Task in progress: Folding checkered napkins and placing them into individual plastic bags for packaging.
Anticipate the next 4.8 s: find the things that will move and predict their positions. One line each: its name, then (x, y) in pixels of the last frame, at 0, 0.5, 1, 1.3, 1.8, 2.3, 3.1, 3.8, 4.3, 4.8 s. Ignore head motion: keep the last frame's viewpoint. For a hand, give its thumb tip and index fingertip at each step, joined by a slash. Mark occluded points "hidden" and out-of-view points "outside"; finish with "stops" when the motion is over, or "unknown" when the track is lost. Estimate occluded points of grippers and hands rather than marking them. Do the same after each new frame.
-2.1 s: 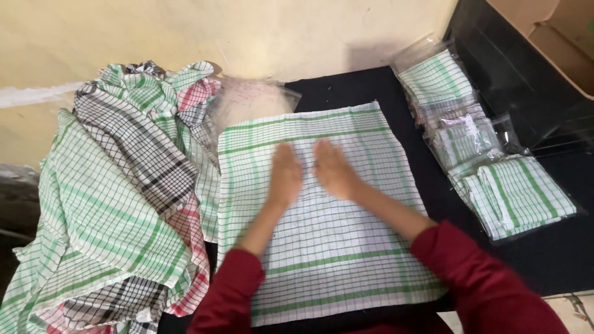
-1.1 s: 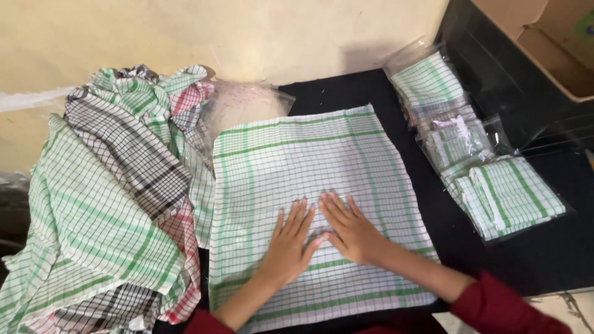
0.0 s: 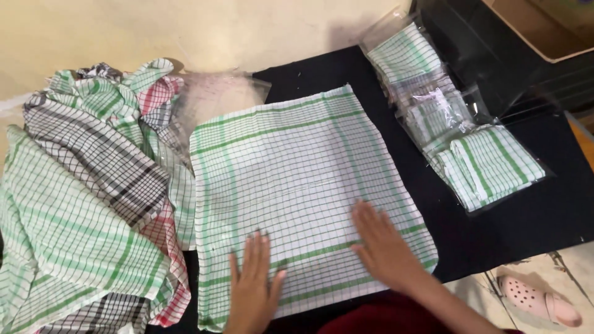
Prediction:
green and white checkered napkin: (302, 204) (302, 204) (302, 204) (302, 204) (301, 202) (289, 203) (309, 242) stops
left hand: (284, 269)/(264, 237) (234, 286)/(207, 260) (200, 175)/(195, 162) (201, 148)/(183, 145) (197, 142)/(187, 129) (171, 138)/(154, 126) (200, 317)/(204, 310) (207, 329)/(205, 333) (204, 220)/(199, 212) (198, 206)/(194, 207)
right hand: (349, 244)/(353, 207) (380, 242)/(383, 203) (353, 131)/(353, 118) (344, 108)/(341, 98) (349, 93)/(341, 86) (374, 93)/(372, 68) (435, 263)/(424, 261) (450, 274)/(441, 275) (390, 156)/(385, 155) (384, 163)/(385, 160)

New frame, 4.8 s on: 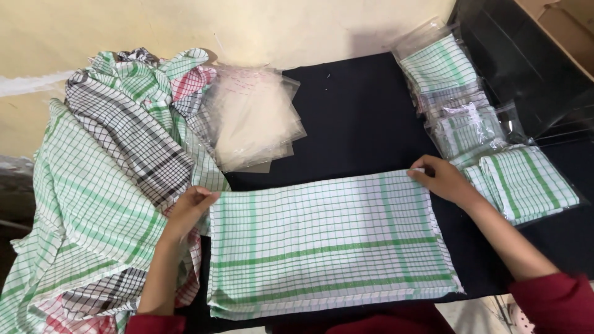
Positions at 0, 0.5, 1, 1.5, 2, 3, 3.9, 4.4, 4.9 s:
green and white checkered napkin: (328, 244) (327, 242) (327, 242) (327, 242) (327, 242) (325, 242) (321, 230) (320, 243) (320, 245)
left hand: (220, 195)/(215, 196) (245, 191)/(241, 177) (321, 215)/(308, 186) (249, 225)/(237, 197) (324, 255)/(306, 220) (236, 201)/(245, 187) (201, 200)/(203, 200) (210, 283)/(212, 277) (208, 293)/(212, 281)
right hand: (409, 174)/(410, 171) (383, 172)/(380, 152) (332, 217)/(330, 185) (390, 200)/(397, 169) (332, 265)/(333, 225) (410, 186)/(393, 164) (429, 181)/(423, 178) (448, 261)/(434, 255) (455, 272)/(433, 264)

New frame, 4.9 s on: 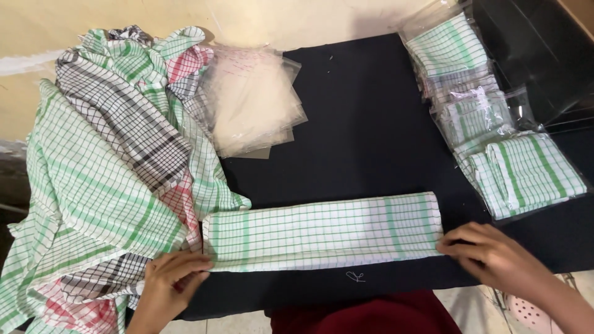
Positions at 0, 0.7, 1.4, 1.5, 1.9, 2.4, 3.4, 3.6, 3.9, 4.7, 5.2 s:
green and white checkered napkin: (321, 232) (324, 234) (324, 234) (324, 234) (324, 238) (331, 211) (331, 190) (330, 191) (343, 182) (346, 178) (346, 176)
left hand: (208, 278)/(212, 266) (322, 234)/(310, 197) (241, 232)/(236, 204) (229, 229)/(228, 208) (220, 228)/(213, 228) (230, 243)/(209, 230) (255, 261)/(236, 247) (257, 256)/(244, 239) (290, 227)/(274, 206) (316, 233)/(295, 197) (314, 233)/(297, 198)
right hand: (457, 260)/(436, 252) (335, 234)/(335, 198) (395, 214)/(398, 181) (406, 211)/(405, 182) (419, 214)/(422, 203) (419, 145)/(413, 130) (276, 212)/(261, 197) (276, 213)/(260, 199) (291, 193)/(275, 193) (308, 210)/(300, 188) (302, 243)/(292, 199)

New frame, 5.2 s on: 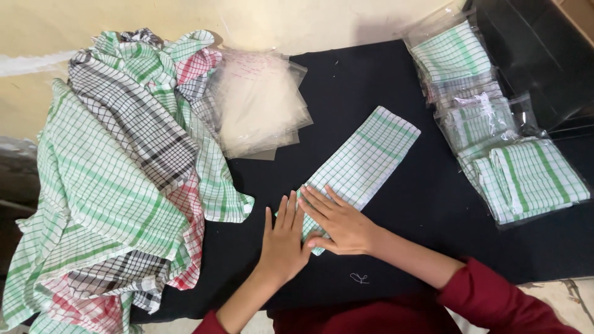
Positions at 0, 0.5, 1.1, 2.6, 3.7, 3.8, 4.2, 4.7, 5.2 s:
green and white checkered napkin: (351, 179) (351, 180) (357, 170) (361, 166) (354, 151) stops
left hand: (318, 234)/(302, 200) (298, 207)/(293, 216) (304, 168)/(319, 183) (320, 168)/(323, 154) (321, 145)/(327, 153) (336, 145)/(334, 142) (353, 147)/(349, 129) (349, 150)/(347, 130) (342, 147)/(336, 126)
right hand: (307, 244)/(298, 200) (329, 274)/(300, 211) (335, 191)/(329, 184) (360, 202)/(352, 175) (361, 145)/(358, 150) (360, 146)/(358, 151) (381, 135)/(390, 121) (351, 153)/(356, 131) (351, 153)/(356, 131)

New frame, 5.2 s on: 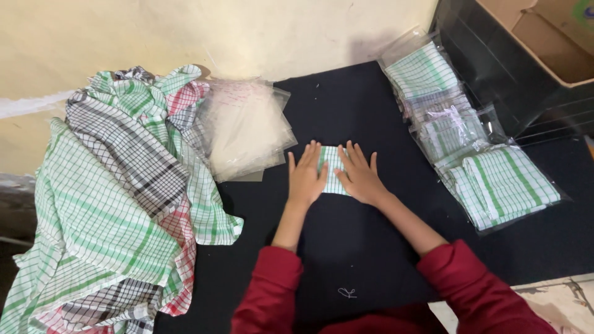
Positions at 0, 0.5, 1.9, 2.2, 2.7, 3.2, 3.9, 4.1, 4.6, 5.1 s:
green and white checkered napkin: (334, 171) (334, 171) (334, 171) (334, 171) (334, 171) (334, 171) (335, 170) (337, 151) (341, 90) (324, 142)
clear plastic bag: hidden (250, 129) (282, 119) (349, 137) (334, 168) (330, 175) (342, 233) (339, 226) (340, 213) (341, 212)
left hand: (327, 163)/(319, 143) (266, 161)/(260, 154) (263, 146)/(265, 142) (309, 162)/(315, 159) (293, 155)/(321, 153) (309, 170)/(324, 170) (328, 202)/(343, 203) (325, 200)/(337, 198) (321, 197)/(332, 192) (321, 196)/(330, 183)
right hand: (335, 169)/(339, 147) (353, 154)/(355, 132) (348, 153)/(344, 137) (357, 147)/(363, 121) (343, 165)/(345, 161) (341, 133)/(337, 132) (327, 169)/(330, 163) (334, 150)/(333, 139) (357, 82)/(349, 63) (331, 133)/(331, 124)

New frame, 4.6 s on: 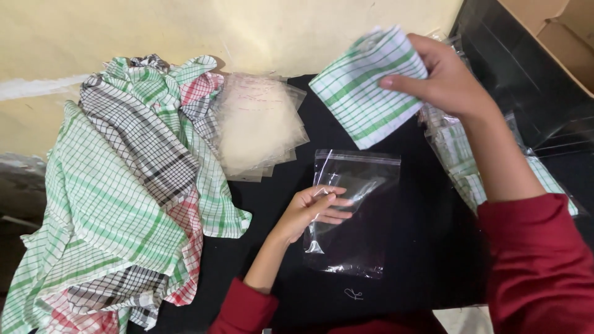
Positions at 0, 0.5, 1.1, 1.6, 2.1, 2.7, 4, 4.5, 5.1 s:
green and white checkered napkin: (369, 88) (346, 140) (356, 158) (351, 164) (343, 180) (341, 172) (347, 187) (339, 201) (339, 201)
clear plastic bag: (352, 213) (353, 212) (346, 203) (344, 213) (339, 211) (336, 177) (345, 163) (336, 186) (336, 186)
left hand: (334, 197)/(344, 192) (334, 195)/(343, 182) (322, 186)/(329, 172) (326, 190)/(331, 168) (320, 181)/(323, 167) (322, 153)/(325, 129) (320, 158)/(329, 133) (313, 159)/(284, 147) (337, 196)/(327, 172)
right hand: (382, 82)/(374, 61) (349, 132)/(350, 123) (361, 148)/(344, 131) (345, 151)/(337, 141) (334, 165)/(330, 151) (331, 153)/(327, 137) (364, 152)/(362, 148) (355, 139)/(354, 129) (335, 188)/(338, 165)

